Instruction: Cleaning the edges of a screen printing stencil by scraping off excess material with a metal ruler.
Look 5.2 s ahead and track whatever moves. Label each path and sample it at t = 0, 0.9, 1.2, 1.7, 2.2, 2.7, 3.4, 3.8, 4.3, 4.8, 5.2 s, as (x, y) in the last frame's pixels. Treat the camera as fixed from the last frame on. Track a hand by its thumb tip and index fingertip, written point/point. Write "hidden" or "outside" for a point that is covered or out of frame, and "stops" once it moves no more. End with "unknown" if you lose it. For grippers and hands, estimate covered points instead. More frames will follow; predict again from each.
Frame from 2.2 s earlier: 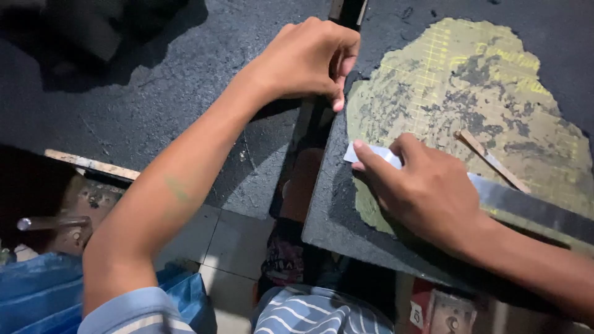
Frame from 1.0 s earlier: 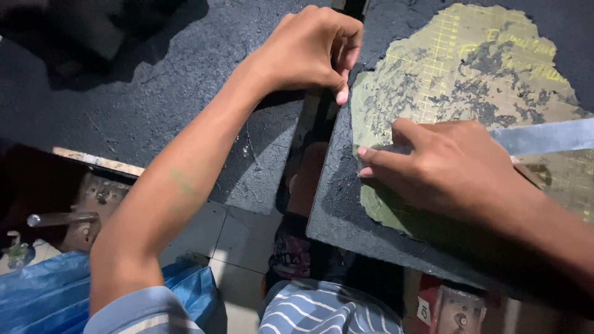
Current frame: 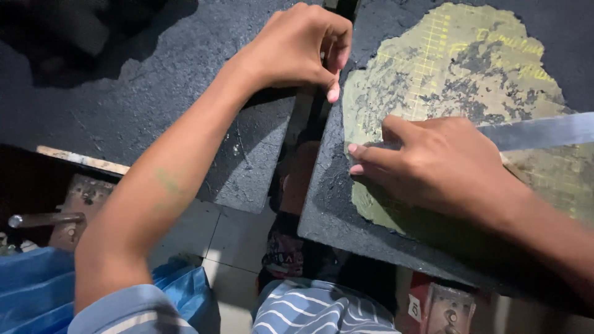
long metal ruler: (497, 138) (511, 125) (493, 142) (486, 168) (500, 140) (490, 164) (500, 146) (485, 163) (477, 173) (487, 160) (477, 173)
left hand: (327, 89)/(330, 68) (329, 93)/(331, 73) (326, 92)/(335, 72) (324, 90)/(340, 70) (324, 84)/(337, 70) (328, 82)/(338, 72) (331, 84)/(336, 73) (327, 91)/(339, 71) (322, 85)/(344, 68) (327, 78)/(338, 73) (325, 77)/(343, 71)
right hand: (357, 176)/(354, 152) (369, 171)/(366, 158) (357, 184)/(353, 164) (346, 183)/(346, 164) (361, 169)/(388, 165) (355, 181)/(382, 176) (362, 165)/(386, 171) (356, 164)/(382, 177) (351, 167)/(376, 178) (359, 170)/(384, 176) (351, 174)/(376, 180)

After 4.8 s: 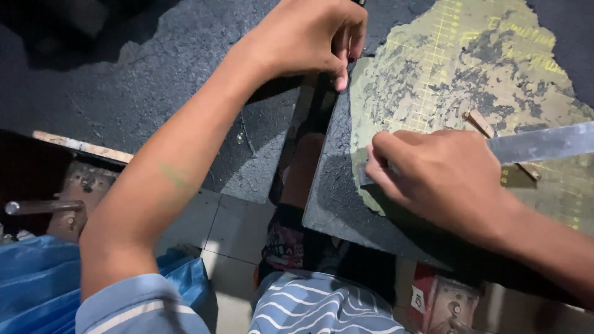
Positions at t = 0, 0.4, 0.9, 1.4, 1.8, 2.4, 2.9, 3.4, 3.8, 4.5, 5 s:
long metal ruler: (501, 149) (489, 164) (488, 141) (496, 143) (475, 139) (518, 114) (461, 111) (441, 107) (435, 110) (515, 193) outside
left hand: (336, 64)/(347, 59) (333, 63)/(352, 57) (336, 67)/(349, 56) (338, 70)/(346, 58) (340, 64)/(348, 57) (340, 70)/(352, 57) (342, 69)/(350, 61) (340, 65)/(349, 61) (338, 64)/(347, 59) (374, 91)/(356, 56) outside
right hand: (366, 160)/(392, 166) (359, 163)/(384, 170) (361, 154)/(382, 169) (360, 177)/(395, 185) (357, 169)/(387, 186) (375, 162)/(397, 181) (360, 175)/(388, 188) (355, 186)/(374, 193) (352, 188)/(372, 195) (496, 177)/(542, 187) (511, 233)/(515, 228)

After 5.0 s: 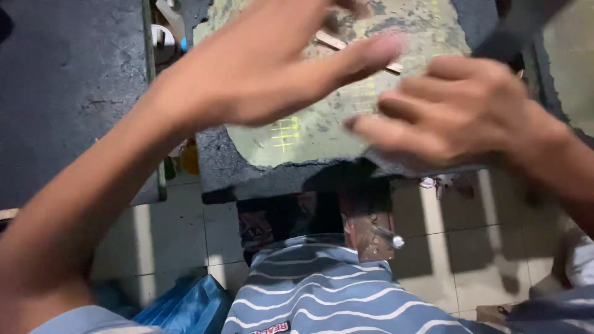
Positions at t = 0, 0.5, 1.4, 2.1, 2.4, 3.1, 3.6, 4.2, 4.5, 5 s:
long metal ruler: (506, 42) (431, 42) (336, 42) (346, 41) (347, 43) (353, 42) (348, 46) (342, 31) (319, 39) (331, 45)
right hand: (361, 127)/(359, 121) (365, 112)/(431, 20) (330, 153)/(339, 144) (326, 146)/(323, 144) (330, 150)/(361, 147) (331, 156)/(372, 153) (338, 160)/(357, 161) (315, 133)/(320, 121) (312, 136)/(307, 118) (313, 146)/(310, 134)

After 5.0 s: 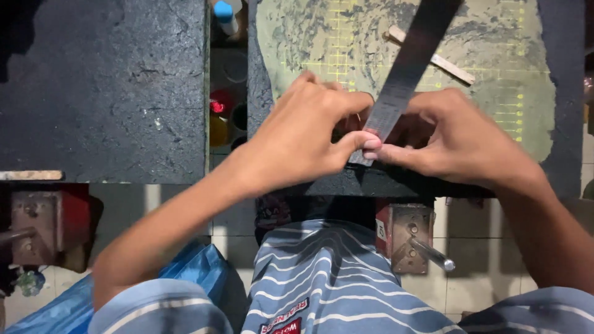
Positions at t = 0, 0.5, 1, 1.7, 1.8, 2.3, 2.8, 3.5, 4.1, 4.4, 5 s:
long metal ruler: (415, 51) (430, 63) (421, 64) (400, 48) (409, 45) (404, 54) (388, 55) (377, 64) (397, 68) (392, 64) (393, 47)
left hand: (379, 141)/(353, 135) (367, 142)/(350, 141) (369, 140)/(350, 142) (372, 131)/(374, 128) (371, 119)/(351, 123) (353, 139)/(338, 141) (344, 142)/(341, 151) (342, 138)/(321, 142) (311, 153)/(330, 155) (330, 152)/(313, 157) (358, 140)/(352, 144)
right hand: (369, 154)/(366, 140) (364, 153)/(367, 148) (368, 155)/(363, 142) (368, 155)/(364, 143) (369, 144)/(361, 128) (345, 155)/(355, 154) (340, 158)/(346, 158) (338, 156)/(332, 146) (342, 164)/(352, 169) (337, 165)/(342, 162) (352, 155)/(341, 139)

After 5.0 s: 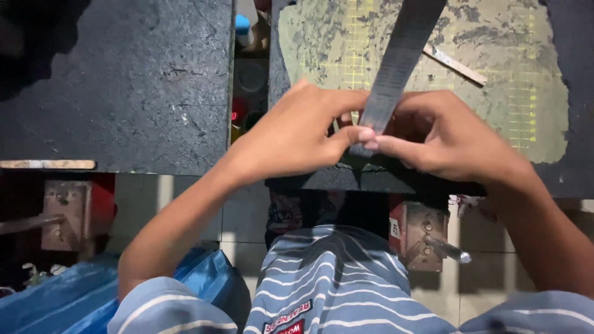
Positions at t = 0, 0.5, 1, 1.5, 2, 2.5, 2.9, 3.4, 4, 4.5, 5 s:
long metal ruler: (406, 45) (399, 57) (413, 56) (420, 53) (424, 61) (428, 65) (470, 40) (465, 51) (460, 54) (444, 53) (486, 49)
left hand: (372, 132)/(366, 137) (359, 139)/(353, 150) (342, 141)/(356, 153) (389, 134)/(382, 128) (371, 142)/(375, 142) (364, 147)/(370, 155) (425, 116)/(420, 115) (451, 130)/(437, 107) (443, 131)/(418, 127) (437, 129)/(419, 127) (452, 144)/(406, 142)
right hand: (366, 147)/(355, 133) (362, 156)/(354, 145) (362, 160)/(365, 158) (386, 149)/(391, 139) (381, 157)/(377, 148) (380, 163)/(381, 161) (425, 133)/(439, 133) (424, 146)/(440, 149) (420, 154)/(439, 150) (414, 153)/(438, 148) (421, 159)/(429, 163)

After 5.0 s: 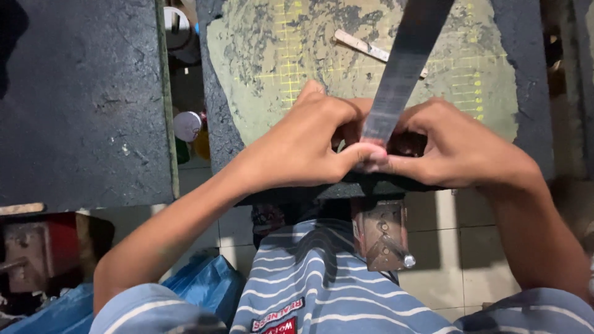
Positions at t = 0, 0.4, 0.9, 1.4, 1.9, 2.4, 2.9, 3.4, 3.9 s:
long metal ruler: (409, 54) (398, 62) (356, 71) (357, 65) (378, 64) (430, 60) (413, 63) (420, 66) (457, 66)
left hand: (387, 153)/(345, 154) (373, 127)/(367, 127) (354, 145)/(345, 146) (355, 148)/(338, 155) (372, 137)/(376, 127) (402, 140)/(392, 144) (395, 143)/(383, 144) (398, 148)/(388, 148) (430, 140)/(419, 143)
right hand: (366, 168)/(377, 169) (363, 152)/(380, 146) (349, 164)/(350, 156) (347, 166)/(359, 164) (362, 165)/(359, 148) (390, 159)/(395, 156) (383, 164)/(402, 166) (386, 167)/(399, 167) (411, 159)/(430, 168)

